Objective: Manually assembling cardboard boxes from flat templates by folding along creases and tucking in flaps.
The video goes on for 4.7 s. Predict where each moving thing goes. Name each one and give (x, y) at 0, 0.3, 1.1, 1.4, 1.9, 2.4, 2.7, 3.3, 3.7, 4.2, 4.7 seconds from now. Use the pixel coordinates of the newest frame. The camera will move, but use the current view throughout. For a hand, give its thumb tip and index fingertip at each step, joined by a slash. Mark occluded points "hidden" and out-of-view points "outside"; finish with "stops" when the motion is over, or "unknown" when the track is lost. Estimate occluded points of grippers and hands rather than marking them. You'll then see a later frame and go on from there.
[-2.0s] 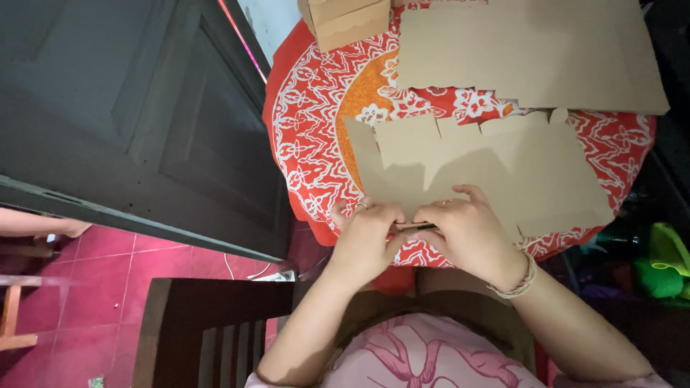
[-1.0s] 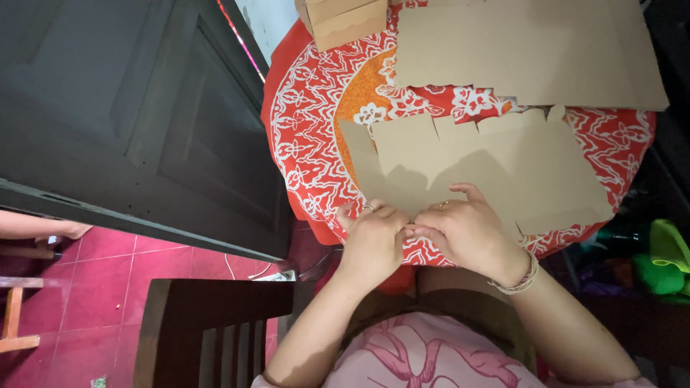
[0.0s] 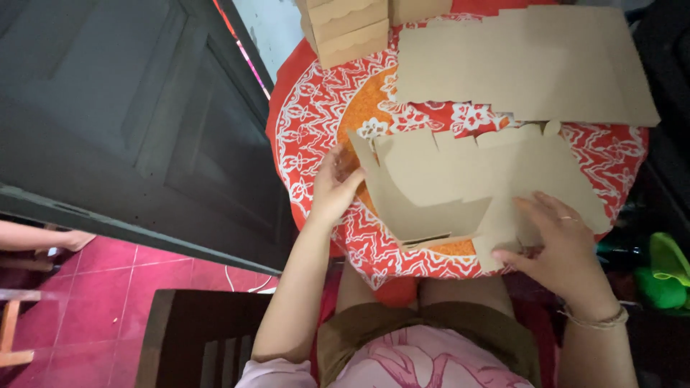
brown cardboard box template: (474, 183) (477, 190) (395, 211) (412, 160) (427, 126) (439, 147) stops
left hand: (365, 168)/(348, 143) (359, 189)/(353, 152) (306, 258)/(281, 225) (311, 238)/(277, 204) (383, 214)/(342, 166) (390, 216)/(392, 217) (395, 225)/(399, 216) (435, 235)/(440, 220) (437, 238)/(433, 220) (403, 239)/(372, 201) (372, 225)/(352, 200)
right hand: (497, 255)/(517, 201) (543, 229)/(605, 196) (483, 224)/(487, 196) (470, 167)/(478, 158) (469, 114)/(480, 103) (486, 104)/(490, 88) (471, 224)/(471, 186) (445, 237)/(444, 209) (436, 236)/(438, 219) (423, 233)/(418, 207) (423, 221)/(409, 190)

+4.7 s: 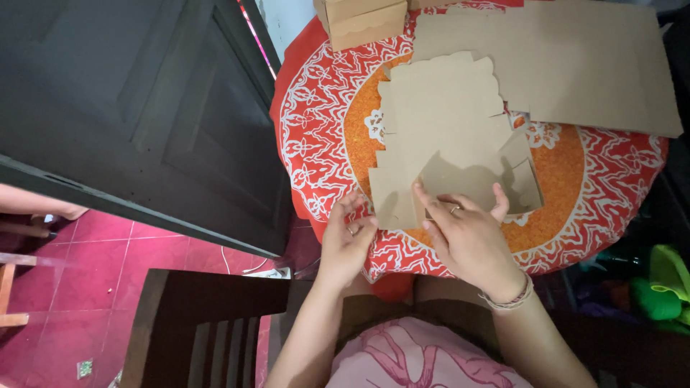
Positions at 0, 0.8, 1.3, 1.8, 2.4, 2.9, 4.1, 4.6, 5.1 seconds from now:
brown cardboard box template: (451, 145) (451, 146) (450, 148) (448, 146) (454, 146) (455, 142) (461, 157) stops
left hand: (373, 220)/(354, 192) (410, 228)/(398, 214) (424, 228)/(405, 217) (429, 223)/(405, 215) (434, 232)/(408, 221) (431, 226)/(404, 222) (434, 248)/(415, 231) (432, 253)/(417, 236) (428, 258)/(415, 238)
right hand: (426, 220)/(415, 188) (444, 239)/(440, 231) (445, 237)/(440, 227) (450, 234)/(442, 220) (446, 236)/(443, 219) (444, 231)/(446, 223) (447, 251)/(446, 254) stops

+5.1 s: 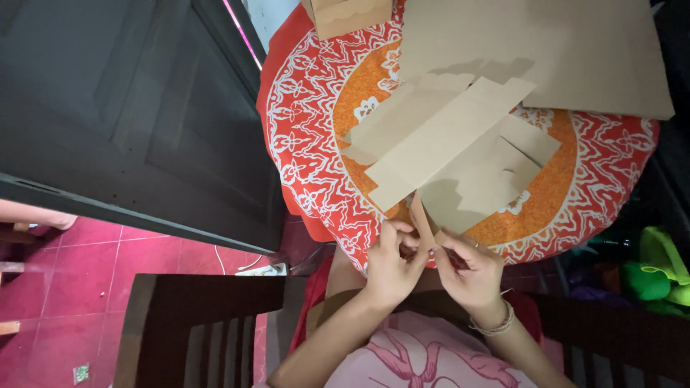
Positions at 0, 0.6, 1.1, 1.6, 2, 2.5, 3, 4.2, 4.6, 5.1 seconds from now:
brown cardboard box template: (455, 148) (467, 147) (475, 143) (478, 145) (477, 139) (475, 140) (475, 138) (472, 140) (461, 135) (460, 142)
left hand: (424, 251)/(411, 232) (419, 235)/(405, 220) (411, 223)/(397, 207) (409, 224)/(401, 209) (411, 220)/(401, 207) (415, 230)/(400, 213) (431, 229)/(409, 213) (399, 206)/(396, 172) (393, 188)/(385, 156) (390, 194)/(385, 159)
right hand: (439, 246)/(438, 246) (435, 242)/(433, 240) (430, 227)/(420, 221) (419, 216)/(419, 214) (423, 215)/(421, 213) (429, 216)/(428, 216) (434, 217)/(430, 216) (497, 213)/(522, 197) (493, 190)/(507, 202) (493, 193)/(503, 200)

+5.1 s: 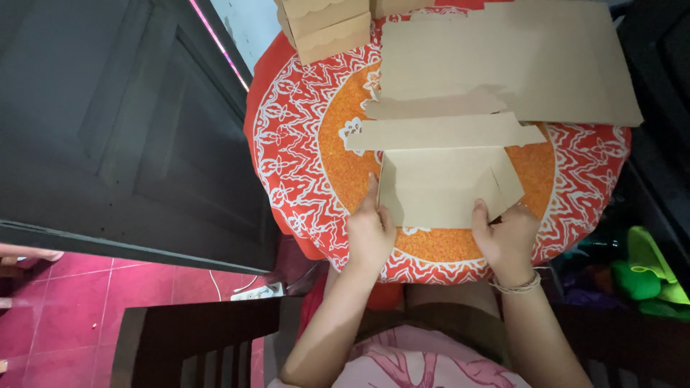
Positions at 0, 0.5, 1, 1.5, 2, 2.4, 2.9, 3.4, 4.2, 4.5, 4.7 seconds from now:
brown cardboard box template: (442, 156) (441, 196) (466, 178) (466, 180) (455, 175) (435, 181) (434, 188) (431, 186) stops
left hand: (378, 211)/(370, 177) (336, 203)/(355, 188) (431, 253)/(437, 241) (410, 244)/(426, 244) (421, 254)/(431, 253) (432, 257)/(440, 245) (428, 253)/(446, 246) (445, 239)/(447, 228) (439, 232)/(435, 232) stops
right hand: (477, 204)/(488, 210) (525, 184)/(500, 180) (493, 200)/(510, 178) (472, 244)/(498, 211) (451, 230)/(456, 216) (468, 242)/(466, 209) (446, 257)/(462, 240) (453, 245)/(452, 246) (451, 257)/(447, 261) (449, 251)/(449, 258) (446, 251)/(452, 263)

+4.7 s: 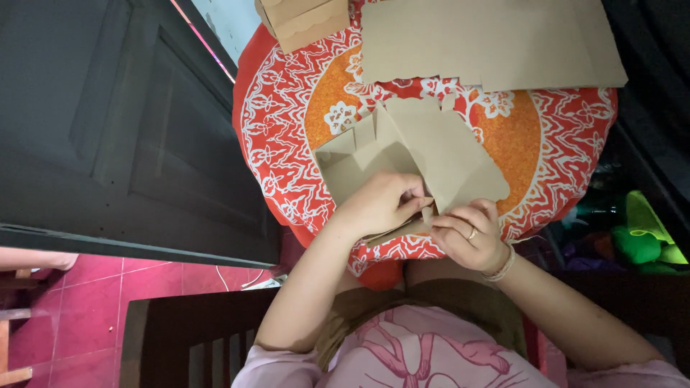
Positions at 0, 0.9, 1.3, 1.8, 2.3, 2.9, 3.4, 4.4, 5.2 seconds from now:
brown cardboard box template: (410, 157) (402, 154) (403, 151) (404, 149) (402, 151) (397, 151) (399, 154) stops
left hand: (427, 203)/(422, 205) (417, 198)/(414, 200) (419, 195)/(416, 195) (424, 190)/(424, 192) (415, 205)/(417, 195) (413, 205)/(414, 194) (408, 210)/(417, 202) (405, 213)/(404, 217) (412, 213)/(405, 216)
right hand: (432, 223)/(439, 235) (436, 209)/(428, 213) (432, 208)/(430, 217) (430, 208)/(431, 214) (433, 202)/(431, 210) (432, 200)/(428, 208) (429, 200)/(425, 207) (422, 208)/(423, 201) (419, 210)/(423, 202)

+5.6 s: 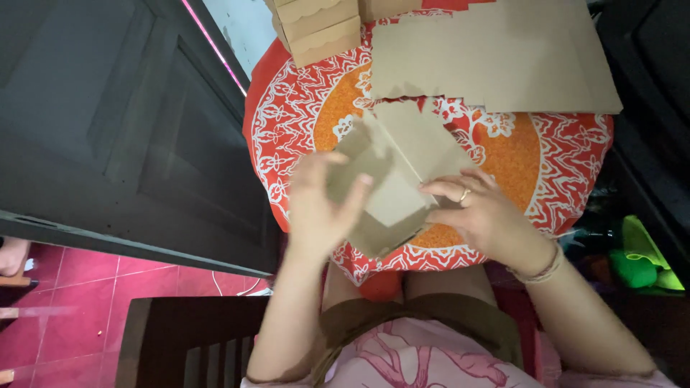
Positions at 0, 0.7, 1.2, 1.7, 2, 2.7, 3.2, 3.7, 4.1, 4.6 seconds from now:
brown cardboard box template: (401, 172) (406, 168) (395, 167) (390, 176) (385, 177) (399, 169) stops
left hand: (365, 177)/(345, 161) (350, 200)/(343, 215) (371, 231)/(354, 197) (400, 233)/(387, 237) (383, 220)/(381, 228) (420, 212)/(421, 205) (415, 216)/(413, 219) (422, 212)/(421, 218) (420, 210)/(419, 222) (415, 209)/(417, 210)
right hand: (446, 223)/(432, 221) (456, 123)/(439, 128) (428, 240)/(408, 229) (471, 211)/(445, 220) (479, 217)/(454, 224) (430, 221)/(431, 224) (428, 225)/(427, 236) (429, 223)/(423, 230) (434, 221)/(424, 224) (433, 220)/(421, 222)

